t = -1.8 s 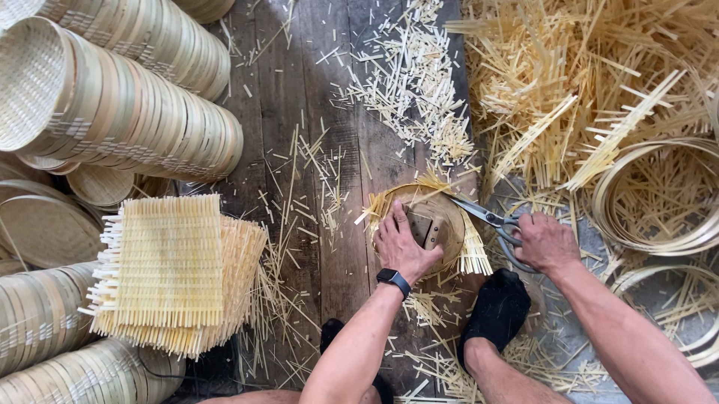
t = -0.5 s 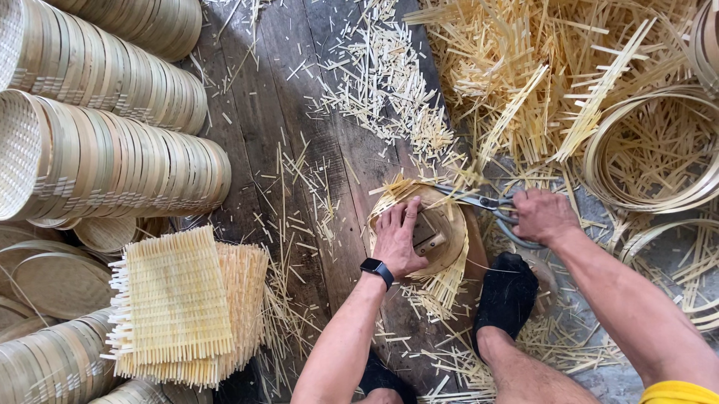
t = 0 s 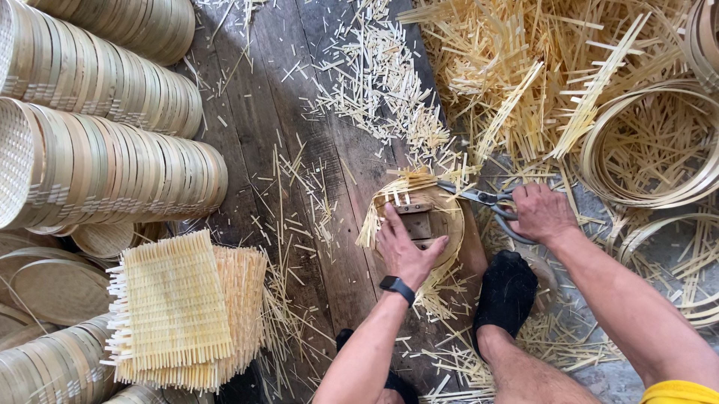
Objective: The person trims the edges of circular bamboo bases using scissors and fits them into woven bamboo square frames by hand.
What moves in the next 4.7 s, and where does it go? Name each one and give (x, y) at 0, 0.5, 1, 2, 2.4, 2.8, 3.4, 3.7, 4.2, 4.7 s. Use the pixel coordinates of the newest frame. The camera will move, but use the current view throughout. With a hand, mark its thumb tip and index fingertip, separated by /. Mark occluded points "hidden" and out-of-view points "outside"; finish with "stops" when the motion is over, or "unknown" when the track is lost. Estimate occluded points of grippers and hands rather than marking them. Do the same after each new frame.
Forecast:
large metal scissors: (490, 200) (487, 199) (472, 202) (478, 201) (486, 217) (508, 214) (521, 200) (514, 223) (504, 210) (511, 230)
round woven bamboo tray: (416, 224) (420, 227) (424, 230) (420, 230) (422, 231) (419, 228) (430, 223) stops
round wooden mould with block handle: (417, 222) (426, 229) (433, 231) (424, 231) (426, 230) (423, 224) (439, 216) (439, 216) (439, 216) (427, 221)
lattice-shaped bamboo offcut: hidden hidden (477, 193) (517, 201) (520, 211) (521, 192) (600, 100) stops
left hand: (441, 241)/(384, 203) (428, 255)/(409, 198) (411, 261)/(434, 204) (431, 261)/(405, 199) (434, 259)/(403, 197) (444, 247)/(397, 197) (484, 200)/(462, 165) (456, 137)/(420, 127) (497, 183)/(492, 184) (442, 217)/(383, 197)
right hand: (503, 214)/(525, 201) (498, 210)/(518, 195) (498, 213)/(507, 189) (506, 204)/(523, 210) (500, 208)/(516, 210) (510, 196)/(524, 196) (530, 234)/(491, 236) (526, 262)/(486, 253) (499, 238)/(517, 224) (515, 249)/(541, 230)

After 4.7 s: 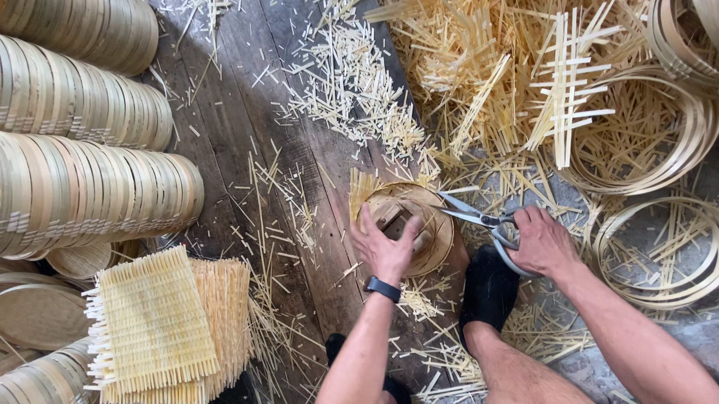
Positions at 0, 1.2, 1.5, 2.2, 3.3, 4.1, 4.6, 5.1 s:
large metal scissors: (490, 223) (491, 226) (465, 205) (484, 201) (464, 198) (517, 176) (512, 184) (512, 184)
round woven bamboo tray: (404, 229) (402, 225) (401, 226) (406, 228) (405, 238) (414, 236) (421, 243) (415, 244)
round wooden mould with block handle: (399, 226) (399, 223) (399, 224) (407, 226) (410, 240) (410, 239) (418, 247) (415, 247)
left hand: (418, 217)/(358, 201) (430, 221)/(367, 208) (431, 222)/(369, 206) (423, 239)/(375, 200) (415, 266)/(413, 202) (395, 195)/(384, 186) (416, 198)/(409, 195) (374, 239)/(370, 235)
right hand: (495, 242)/(519, 221) (491, 244)/(517, 232) (478, 218)/(496, 213) (496, 206)/(519, 201) (495, 193)/(501, 190) (494, 208)/(508, 195) (455, 224)/(461, 220) (456, 234)/(459, 231)

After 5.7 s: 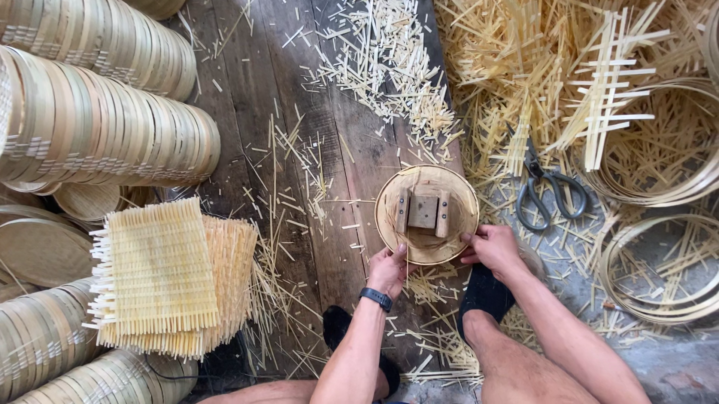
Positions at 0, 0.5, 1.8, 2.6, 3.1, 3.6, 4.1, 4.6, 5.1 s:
round woven bamboo tray: (427, 214) (433, 200) outside stops
round wooden mould with block handle: (424, 213) (443, 224) (410, 234) (381, 227) (393, 269) hidden hidden hidden hidden
square woven bamboo mat: (161, 267) (161, 267) (161, 267) (138, 273) (335, 204) (395, 215) (399, 211) (414, 216) (414, 216)
thin bamboo hoop: hidden hidden hidden hidden hidden hidden hidden (667, 198) (603, 214)
left hand: (403, 245)/(406, 244) (407, 237)/(400, 215) (385, 216)/(379, 209) (188, 266)/(167, 257) (355, 259)/(366, 253) (350, 230)/(337, 221) (356, 228)/(337, 214) (332, 220)/(309, 210) (318, 216)/(294, 208)
right hand: (462, 235)/(461, 237) (446, 223)/(453, 205) (468, 214)/(441, 211) (442, 217)/(441, 207) (474, 197)/(451, 200) (448, 219)/(452, 211) (567, 188)/(580, 185) (666, 233)/(678, 234) outside

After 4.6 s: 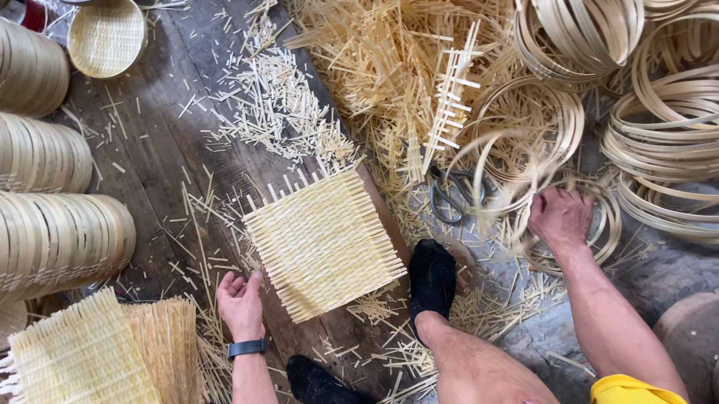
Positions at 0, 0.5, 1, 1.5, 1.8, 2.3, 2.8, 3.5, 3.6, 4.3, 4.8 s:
thin bamboo hoop: hidden (573, 222) (569, 214) (525, 233) (400, 328) (355, 330) (303, 279) (318, 279) (321, 278) (327, 226) (329, 223)
thin bamboo hoop: (515, 174) (472, 181) stops
left hand: (258, 275)/(233, 273) (242, 276)/(214, 276) (231, 278)/(203, 280) (286, 229)/(287, 217) (239, 235)/(282, 290) (205, 270)/(245, 306) (207, 265)/(230, 270) (244, 253)/(255, 266) (246, 251)/(250, 271) (287, 246)/(274, 228) (290, 246)/(282, 239)
right hand: (534, 200)/(543, 199) (586, 197)/(589, 197) (565, 229)/(577, 234) (542, 162)/(531, 161) (294, 281)/(296, 264) (246, 296)/(259, 283) (339, 203)/(330, 223) (343, 207)/(363, 235) (343, 201)/(373, 225) (364, 207)/(366, 192) (366, 198)/(368, 189)

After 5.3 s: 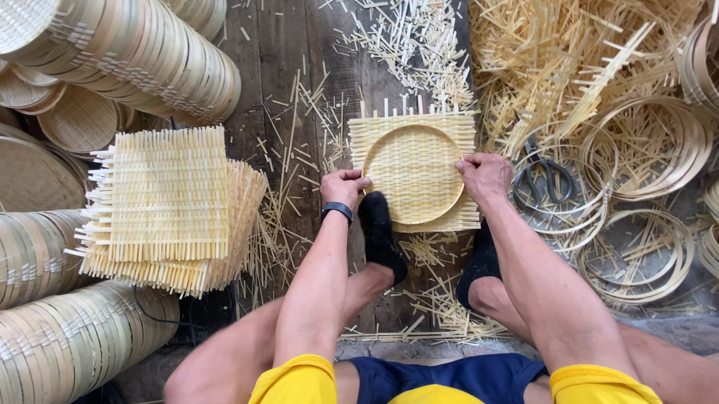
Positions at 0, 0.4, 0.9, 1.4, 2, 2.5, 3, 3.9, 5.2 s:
square woven bamboo mat: (413, 172) (413, 172) (413, 172) (423, 160) (420, 159) (422, 158) (417, 171) (413, 176) (411, 170)
thin bamboo hoop: (413, 174) (412, 174) (412, 179) (422, 174) (421, 176) (420, 176) (416, 180) (412, 185) (399, 174)
left hand: (366, 180)/(358, 173) (366, 181)/(361, 174) (370, 185)/(364, 178) (412, 136)/(412, 127) (408, 137)/(408, 130) (407, 135)/(407, 132) (409, 130)/(406, 139) (394, 135)/(379, 163) (394, 219)/(397, 201)
right hand: (459, 165)/(465, 159) (459, 166)/(464, 160) (435, 182)/(456, 152) (397, 218)/(394, 182) (395, 220)/(391, 185) (390, 215)/(387, 184) (421, 131)/(425, 137) (441, 130)/(446, 161) (571, 230)/(573, 231)

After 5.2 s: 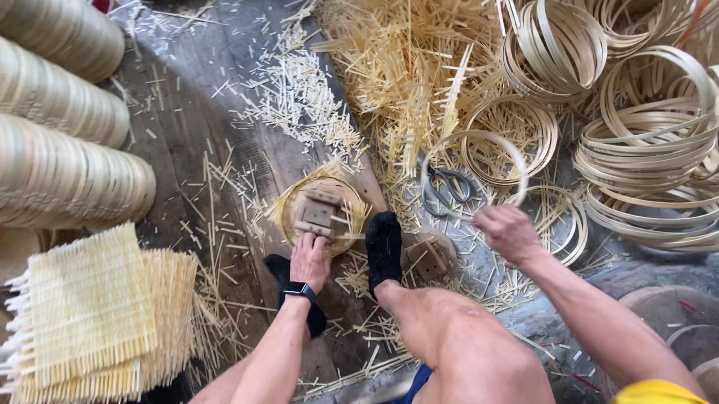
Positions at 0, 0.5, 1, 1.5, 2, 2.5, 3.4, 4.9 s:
large metal scissors: (438, 180) (438, 180) (439, 193) (415, 185) (404, 206) (404, 193) (401, 193) (394, 199)
round wooden mould with block handle: (318, 213) (329, 214) (330, 204) (341, 211) (339, 215) (351, 214) (345, 216) (355, 222)
square woven bamboo mat: (321, 211) (328, 210) (328, 204) (339, 210) (338, 214) (349, 214) (344, 216) (354, 221)
thin bamboo hoop: (321, 214) (329, 214) (328, 206) (340, 211) (339, 215) (349, 216) (347, 218) (355, 223)
thin bamboo hoop: (474, 175) (523, 164) stops
left hand: (329, 255)/(326, 238) (346, 222)/(306, 201) (355, 213)/(335, 184) (367, 231)/(331, 189) (360, 228)/(309, 200) (365, 237)/(328, 194) (368, 227)/(320, 196) (376, 233)/(357, 194)
right hand: (477, 219)/(480, 219) (461, 237)/(464, 224) (447, 218)/(454, 209) (401, 212)/(405, 216) (398, 220)/(419, 220) (415, 201)/(432, 194) (412, 198)/(426, 186) (415, 195)/(423, 195)

